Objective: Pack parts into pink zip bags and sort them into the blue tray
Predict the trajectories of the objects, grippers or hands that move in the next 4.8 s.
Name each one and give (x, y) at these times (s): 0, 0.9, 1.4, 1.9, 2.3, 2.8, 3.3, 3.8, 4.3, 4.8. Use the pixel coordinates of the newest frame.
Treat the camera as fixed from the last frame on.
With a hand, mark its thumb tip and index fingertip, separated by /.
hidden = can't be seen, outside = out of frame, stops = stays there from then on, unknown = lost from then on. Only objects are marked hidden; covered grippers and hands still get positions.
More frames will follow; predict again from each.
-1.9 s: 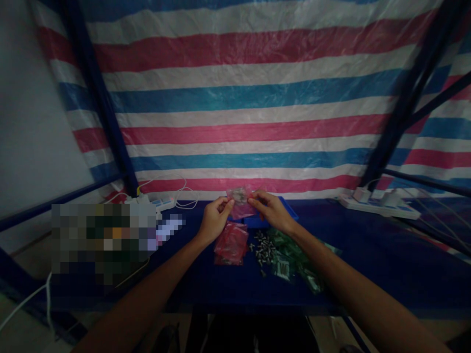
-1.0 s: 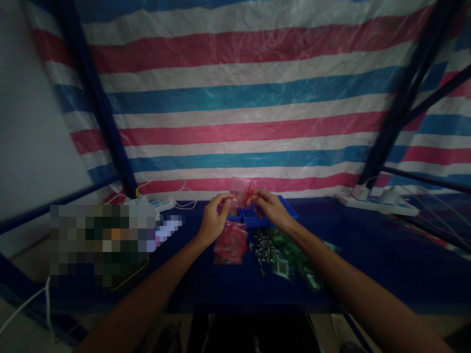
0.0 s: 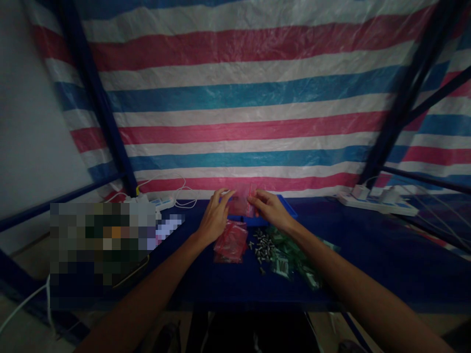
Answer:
pink zip bag of small parts: (242, 199) (240, 202) (223, 193) (228, 204) (231, 208) stops
left hand: (227, 207)/(238, 192) (235, 202)/(234, 200) (219, 193)/(214, 181) (226, 200)/(224, 193) (224, 198)/(227, 196) (227, 209)/(228, 200) (230, 210)/(233, 202) (227, 210)/(237, 206) stops
right hand: (247, 197)/(252, 204) (246, 200)/(251, 207) (256, 191)/(255, 188) (255, 194)/(254, 192) (253, 196)/(252, 196) (247, 215)/(249, 224) (247, 218)/(248, 210) (249, 218)/(250, 205) stops

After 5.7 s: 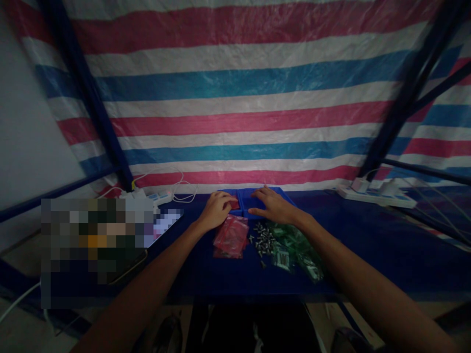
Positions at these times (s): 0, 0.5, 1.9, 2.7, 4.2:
pink zip bag of small parts: (232, 235) (232, 235) (245, 200) (246, 195) (245, 194)
left hand: (229, 203)/(238, 201) (221, 198)/(231, 192) (234, 197)/(233, 198) (231, 194)/(234, 195) (235, 198)/(234, 200)
right hand: (249, 210)/(248, 199) (240, 230)/(245, 225) (252, 191)/(251, 189) (254, 187)/(252, 190) (254, 182)/(251, 193)

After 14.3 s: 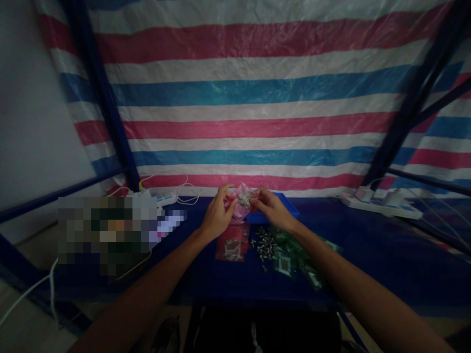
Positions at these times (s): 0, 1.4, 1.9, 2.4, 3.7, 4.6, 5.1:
pink zip bag of small parts: (242, 201) (237, 196) (227, 190) (240, 198) (248, 200) (248, 206) (241, 200)
left hand: (236, 200)/(235, 188) (232, 194)/(231, 196) (221, 189)/(221, 192) (232, 195)/(232, 199) (234, 205)/(241, 189) (244, 208)/(244, 205) (239, 197)/(234, 208)

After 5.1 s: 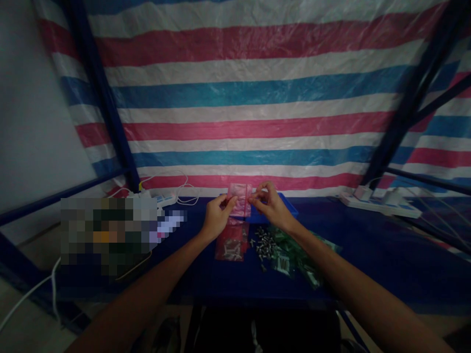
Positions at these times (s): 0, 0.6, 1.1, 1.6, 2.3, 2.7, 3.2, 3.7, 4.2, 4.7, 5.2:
pink zip bag of small parts: (240, 200) (240, 201) (244, 193) (240, 197) (241, 199) (240, 198) (230, 200) (232, 204) stops
left hand: (238, 197)/(233, 208) (238, 196)/(239, 199) (230, 192)/(232, 196) (235, 197)/(235, 199) (235, 198)/(230, 184) (233, 198)/(237, 195) (224, 197)/(230, 195) (224, 199)/(229, 197) (229, 203)/(235, 198) (239, 212)/(241, 214) (235, 207)/(236, 210)
right hand: (251, 199)/(256, 192) (253, 202)/(244, 194) (252, 195)/(257, 199) (250, 199)/(255, 204) (250, 197)/(254, 204) (249, 197)/(253, 202) (250, 198)/(251, 198) (251, 198)/(251, 198) (251, 199)/(250, 199) (250, 200)/(250, 203) (243, 228)/(246, 234)

